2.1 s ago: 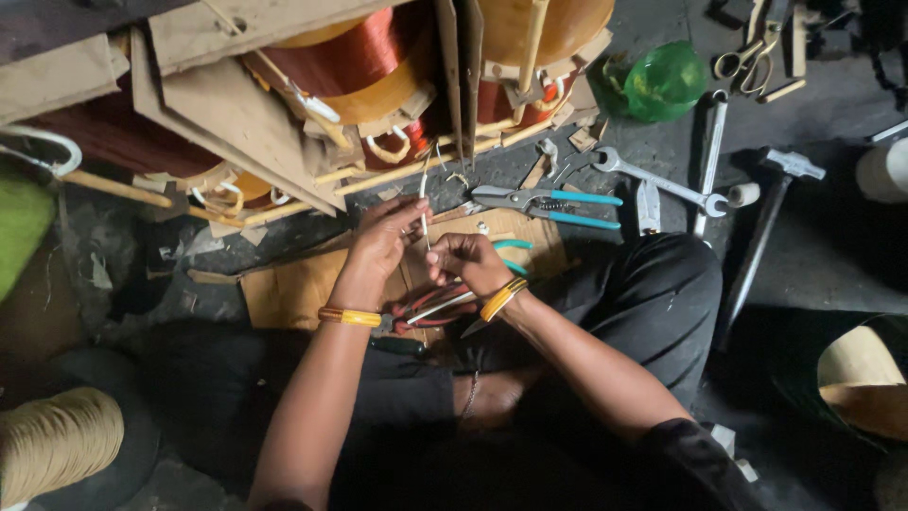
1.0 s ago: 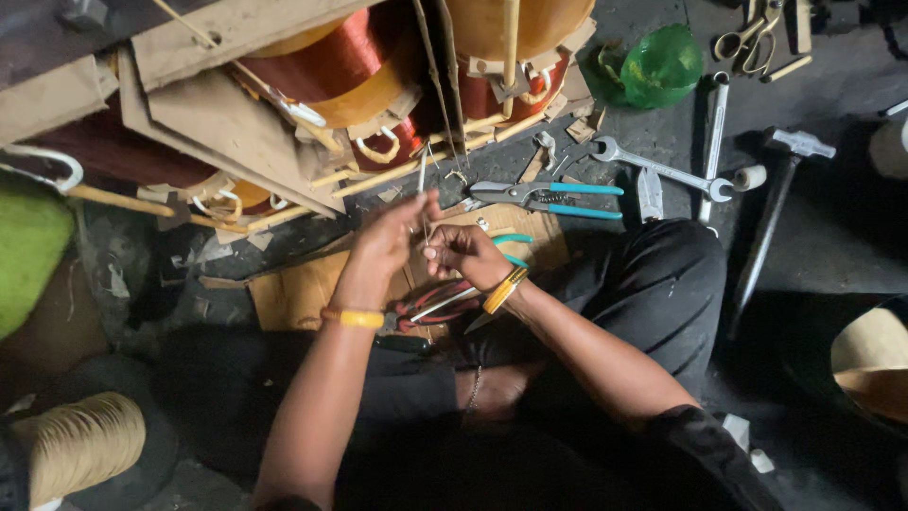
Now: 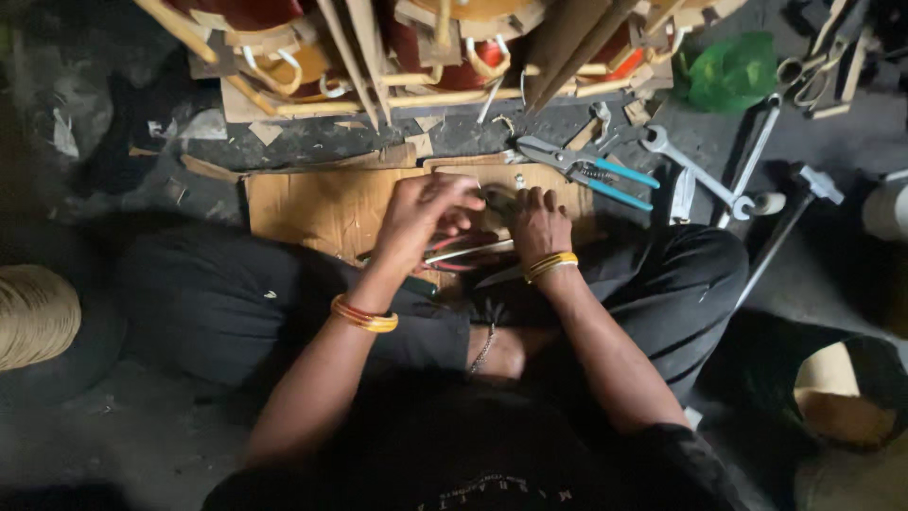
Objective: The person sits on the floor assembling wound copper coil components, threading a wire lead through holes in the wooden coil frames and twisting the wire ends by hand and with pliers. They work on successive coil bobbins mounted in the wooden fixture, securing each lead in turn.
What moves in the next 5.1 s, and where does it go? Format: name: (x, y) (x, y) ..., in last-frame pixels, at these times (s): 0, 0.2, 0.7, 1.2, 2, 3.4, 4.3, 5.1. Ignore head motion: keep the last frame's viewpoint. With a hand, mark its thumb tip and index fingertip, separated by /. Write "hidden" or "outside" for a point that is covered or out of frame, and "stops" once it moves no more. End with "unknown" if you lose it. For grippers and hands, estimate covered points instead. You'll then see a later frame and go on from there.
small teal-handled cutting pliers: (506, 204) (511, 206) (492, 212) (488, 212) (518, 212) stops
thin white-sleeved wire lead: (488, 104) (488, 104) (488, 104) (488, 104) (494, 109) (531, 96) (531, 75) (534, 74)
left hand: (456, 184)/(468, 187) (472, 191)/(482, 189) (461, 206)/(469, 215) (463, 206)/(469, 215) (492, 116)/(497, 121) (515, 76)/(511, 74) (505, 86)/(507, 109) (519, 86)/(503, 97)
right hand: (513, 218)/(523, 199) (514, 205)/(520, 187) (478, 229)/(480, 225) (472, 226)/(472, 229) (485, 169)/(477, 171) (547, 80)/(536, 81) (584, 75)/(574, 74) (574, 74)/(563, 75)

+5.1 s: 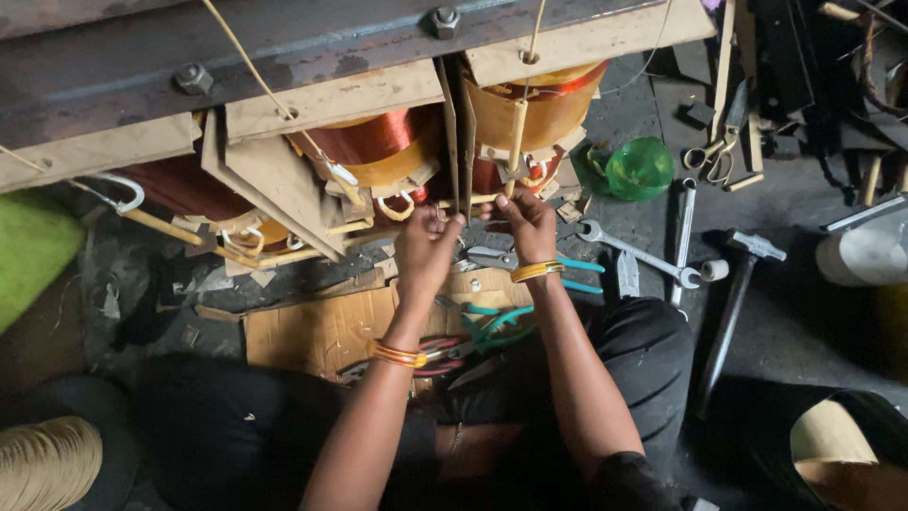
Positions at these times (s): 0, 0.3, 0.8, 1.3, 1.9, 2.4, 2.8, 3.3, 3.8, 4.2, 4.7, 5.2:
left hand: (453, 215)/(444, 224) (438, 213)/(436, 220) (436, 210)/(442, 216) (438, 214)/(440, 215) (440, 215)/(434, 222) (433, 211)/(437, 215) (435, 212)/(440, 213) (439, 212)/(431, 215) (429, 211)/(439, 219) (438, 218)/(429, 218) (441, 223)/(433, 222) (429, 217)/(436, 217)

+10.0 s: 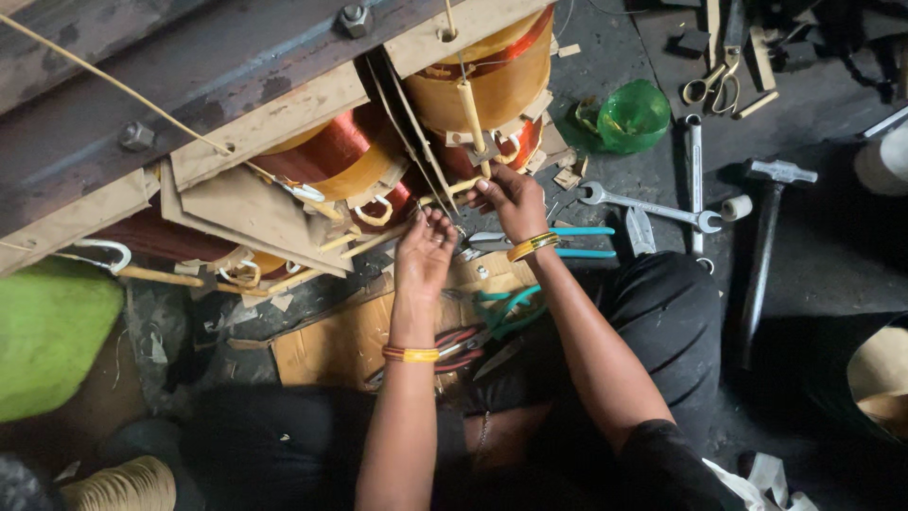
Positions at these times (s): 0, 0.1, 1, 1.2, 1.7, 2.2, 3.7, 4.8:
small teal-handled cutting pliers: (488, 301) (488, 301) (488, 301) (488, 301) (488, 301) (488, 301) (488, 301) (470, 272)
thin white-sleeved wire lead: (423, 206) (422, 205) (422, 207) (423, 204) (422, 206) (423, 210) (441, 212) (464, 210)
left hand: (426, 214)/(429, 215) (428, 217)/(430, 215) (425, 216)/(406, 215) (423, 214)/(422, 214) (431, 214)/(421, 217) (417, 212)/(423, 208) (441, 206)/(449, 205) (458, 209)/(469, 204)
right hand: (481, 181)/(477, 184) (481, 182)/(476, 183) (481, 181)/(476, 181) (482, 180)/(477, 180) (480, 181)/(476, 182) (481, 182)/(477, 184) (506, 258)/(497, 245) (454, 272)/(442, 270)

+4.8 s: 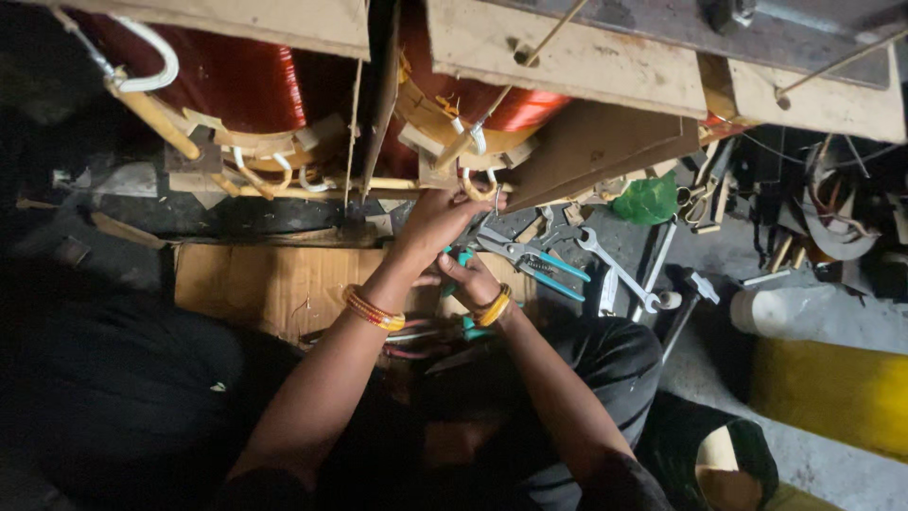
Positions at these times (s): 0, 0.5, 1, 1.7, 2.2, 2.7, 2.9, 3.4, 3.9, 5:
small teal-handled cutting pliers: (460, 261) (438, 272) (446, 258) (464, 248) (501, 231) (499, 226) (501, 224) (498, 233) (530, 229) (547, 244)
thin white-sleeved wire lead: (495, 203) (488, 209) (485, 208) (490, 205) (501, 200) (488, 198) (483, 197) (470, 196) hidden hidden
left hand: (494, 200)/(499, 198) (485, 230)/(494, 210) (485, 227)/(491, 217) (487, 221)/(494, 214) (481, 211)/(505, 191) (475, 212)/(507, 195) (477, 210)/(508, 196) (479, 199)/(509, 192) (483, 186)/(488, 187) (503, 198)/(501, 189)
right hand: (442, 254)/(421, 242) (414, 258)/(405, 239) (416, 250)/(409, 218) (436, 241)/(437, 222) (487, 237)/(481, 237) (491, 226)/(488, 216) (491, 225)/(486, 221) (484, 248)/(489, 249) (517, 248)/(519, 242) (535, 259)/(533, 246)

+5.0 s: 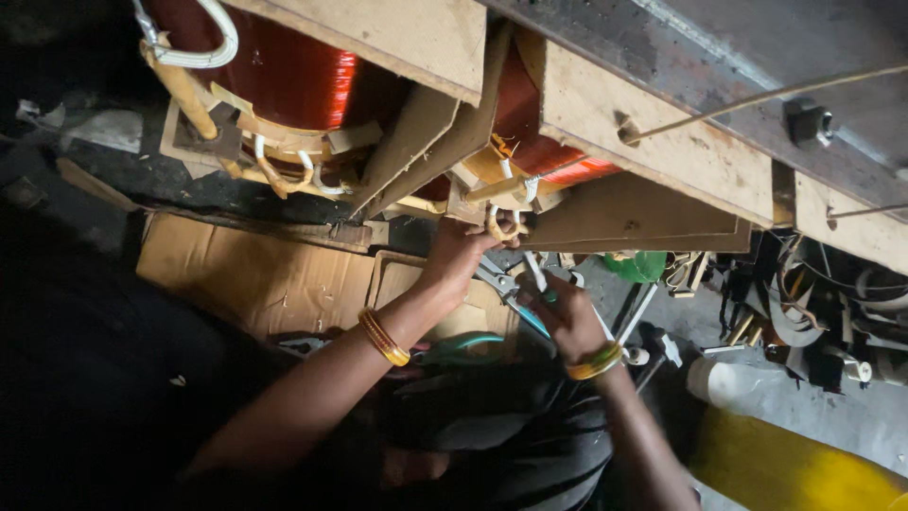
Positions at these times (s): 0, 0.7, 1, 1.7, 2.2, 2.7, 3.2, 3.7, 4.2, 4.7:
small teal-handled cutting pliers: (543, 285) (531, 269) (528, 267) (530, 265) (548, 269) (519, 299) (518, 278) (532, 274) (516, 290) (502, 344)
left hand: (511, 232)/(510, 221) (510, 240)/(509, 211) (512, 241)/(504, 217) (510, 241)/(510, 219) (518, 239)/(519, 220) (504, 227)/(513, 218) (502, 226)/(512, 221) (505, 226)/(517, 218) (494, 218)/(503, 214) (520, 270)/(533, 262)
right hand: (528, 296)/(527, 282) (545, 280)/(550, 251) (539, 283)/(549, 250) (539, 280)/(552, 247) (529, 278)/(536, 247) (514, 316)/(499, 300) (513, 281)/(503, 283) (516, 276)/(516, 291) (498, 302)/(489, 290) (766, 269)/(823, 234)

